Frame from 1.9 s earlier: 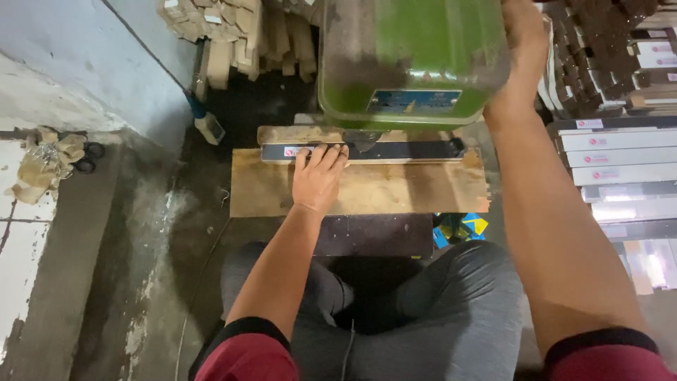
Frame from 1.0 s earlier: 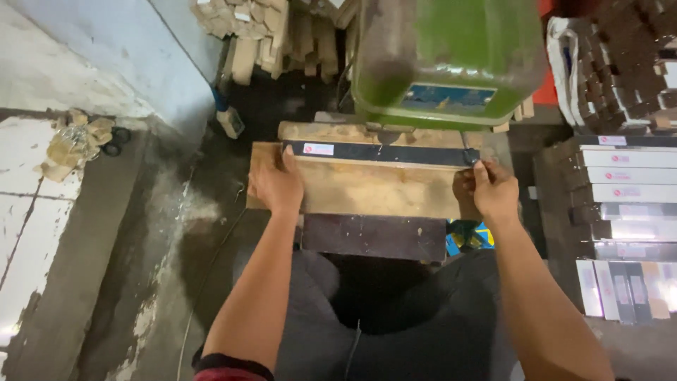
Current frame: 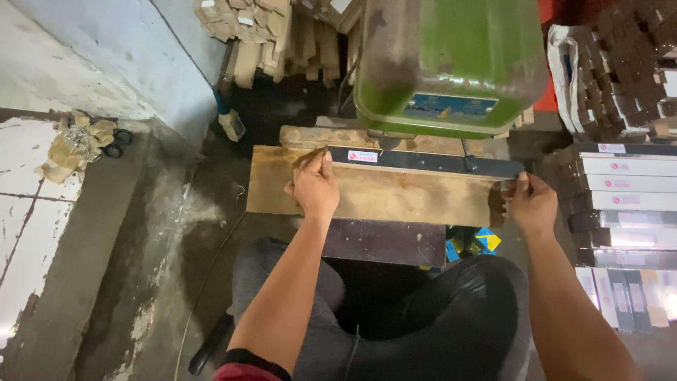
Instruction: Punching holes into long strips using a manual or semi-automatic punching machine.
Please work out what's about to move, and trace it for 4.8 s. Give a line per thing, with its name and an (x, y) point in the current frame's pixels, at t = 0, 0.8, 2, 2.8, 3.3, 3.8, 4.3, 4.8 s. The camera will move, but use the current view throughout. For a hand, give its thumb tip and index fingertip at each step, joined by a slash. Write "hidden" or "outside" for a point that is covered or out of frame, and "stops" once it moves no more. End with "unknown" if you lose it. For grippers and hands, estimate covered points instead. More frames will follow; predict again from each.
machine feed handle with black knobs: (471, 163) (463, 163) (517, 129) (492, 142) (537, 103) (491, 141) (464, 162) (464, 162)
left hand: (327, 157)/(329, 155) (369, 176)/(366, 159) (366, 182)/(368, 159) (367, 180)/(371, 159) (368, 183)/(370, 160) (366, 181)/(372, 160) (357, 179)/(362, 157) (335, 163)/(336, 164)
right hand: (522, 175)/(511, 185) (469, 165)/(461, 166) (514, 160)/(514, 130) (498, 159)/(497, 145) (532, 95)/(535, 87) (491, 85)/(478, 84) (532, 169)/(532, 162) (534, 178)/(531, 179)

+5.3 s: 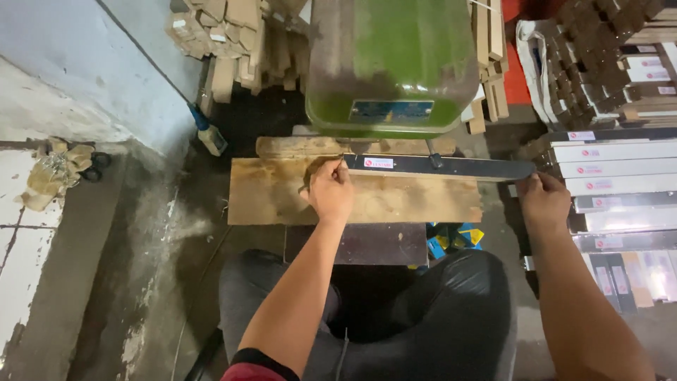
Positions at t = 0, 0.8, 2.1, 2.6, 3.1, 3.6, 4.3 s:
machine feed handle with black knobs: (436, 161) (436, 161) (482, 88) (453, 142) (454, 139) (483, 74) (433, 156)
right hand: (536, 177)/(535, 176) (516, 156)/(527, 148) (475, 92)/(472, 56) (461, 164)/(457, 143) (456, 153)/(459, 138) (470, 76)/(478, 65) (443, 150)/(432, 155)

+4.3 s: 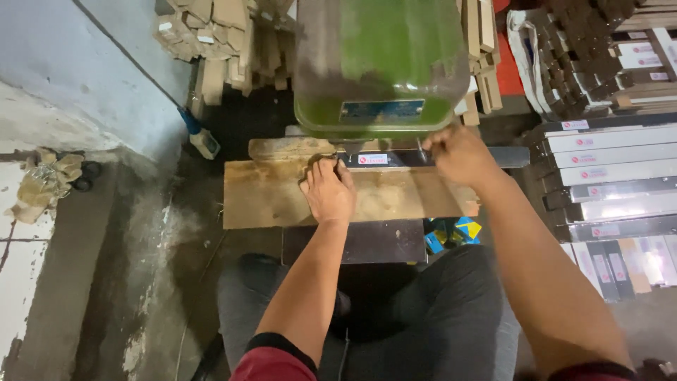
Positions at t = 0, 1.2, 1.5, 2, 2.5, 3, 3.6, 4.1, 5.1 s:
long black-faced wooden strips with a label: (427, 159) (320, 173) (309, 163) stops
machine feed handle with black knobs: (426, 151) (430, 155) (430, 155) (430, 155) (430, 155) (425, 156) (443, 137) (465, 113) (446, 131)
left hand: (340, 165)/(335, 167) (217, 184)/(215, 184) (202, 173)/(203, 172) (200, 170)/(202, 169) (343, 177)/(337, 160) (335, 171)/(336, 165) stops
right hand: (437, 144)/(425, 150) (420, 175)/(420, 170) (406, 165)/(407, 161) (407, 163)/(406, 160) (408, 165)/(407, 162) (426, 159)/(423, 160) (408, 81)/(412, 69) (470, 122)/(462, 98) (454, 140)/(454, 127)

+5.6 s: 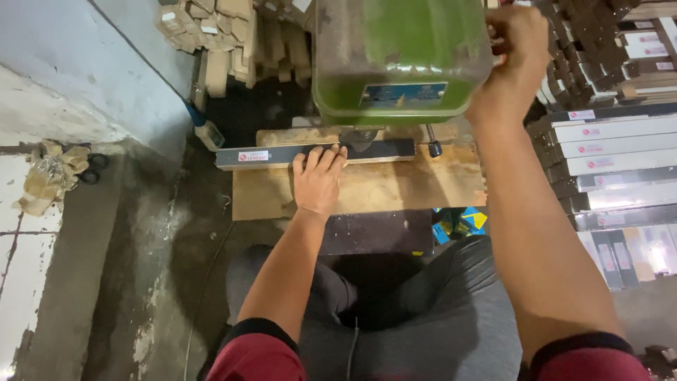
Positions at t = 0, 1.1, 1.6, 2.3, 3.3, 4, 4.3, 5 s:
long black-faced wooden strips with a label: (315, 153) (314, 154) (275, 158) stops
machine feed handle with black knobs: (493, 42) (439, 143) (439, 143) (439, 143) (459, 124) (462, 126) (462, 125) (496, 55)
left hand: (332, 163)/(343, 152) (238, 159)/(213, 159) (190, 169)/(168, 168) (309, 166)/(302, 145) (356, 184)/(349, 157) (360, 185)/(349, 155) stops
right hand: (476, 30)/(480, 27) (411, 155)/(409, 154) (370, 159)/(371, 158) (446, 153)/(429, 162) (444, 11)/(438, 14) (468, 145)/(462, 127) (468, 143)/(461, 126) (481, 59)/(483, 41)

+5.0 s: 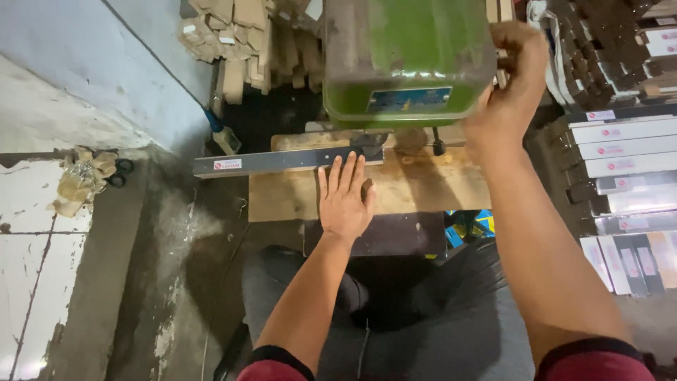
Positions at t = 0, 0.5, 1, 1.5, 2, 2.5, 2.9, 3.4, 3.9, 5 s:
long black-faced wooden strips with a label: (289, 161) (287, 160) (286, 160) (293, 163) (416, 170) (429, 154) (428, 155) (427, 155) (426, 155) (406, 150)
machine feed handle with black knobs: (499, 58) (468, 117) (453, 147) (453, 147) (453, 147) (453, 147) (453, 148) (475, 138) (454, 149) (450, 149)
left hand: (373, 187)/(362, 157) (371, 186)/(363, 158) (325, 167)/(315, 149) (218, 165)/(195, 173) (338, 183)/(333, 167) (349, 166)/(346, 147) (347, 165)/(346, 149) (345, 168)/(348, 148) (347, 170)/(345, 151) (342, 163)/(344, 147)
right hand: (485, 62)/(487, 45) (445, 99)/(442, 92) (399, 161)/(400, 159) (391, 161)/(392, 160) (518, 162)/(517, 163) (521, 150)/(522, 151) (466, 150)/(459, 144) (441, 135)/(448, 137) (455, 164)/(440, 158) (458, 146)/(454, 155)

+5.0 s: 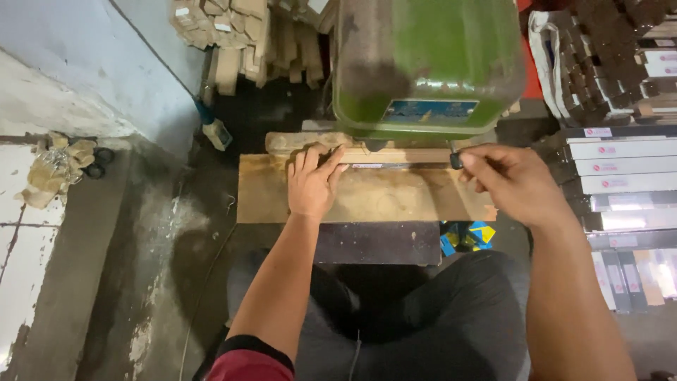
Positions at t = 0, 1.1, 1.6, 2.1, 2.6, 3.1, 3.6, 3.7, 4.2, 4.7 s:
long black-faced wooden strips with a label: (408, 158) (412, 157) (388, 181) (309, 164) (306, 163) (308, 163) (307, 162) (308, 162) (308, 162) (308, 156)
machine feed handle with black knobs: (456, 160) (457, 159) (457, 159) (457, 159) (457, 159) (457, 159) (457, 149) (478, 138) (449, 158) (450, 159)
left hand: (340, 166)/(343, 149) (343, 166)/(345, 150) (302, 188)/(294, 167) (263, 157)/(253, 137) (362, 170)/(353, 150) (364, 172)/(355, 154) (362, 169)/(355, 153) (361, 168)/(355, 152) (362, 168)/(358, 150) (361, 165)/(359, 146)
right hand: (465, 158)/(459, 167) (512, 170)/(516, 141) (477, 198)/(478, 177) (385, 176)/(401, 154) (386, 175)/(406, 152) (400, 174)/(417, 154) (431, 145)/(439, 152) (429, 147)/(436, 151) (456, 154)/(443, 158) (454, 160)/(446, 163)

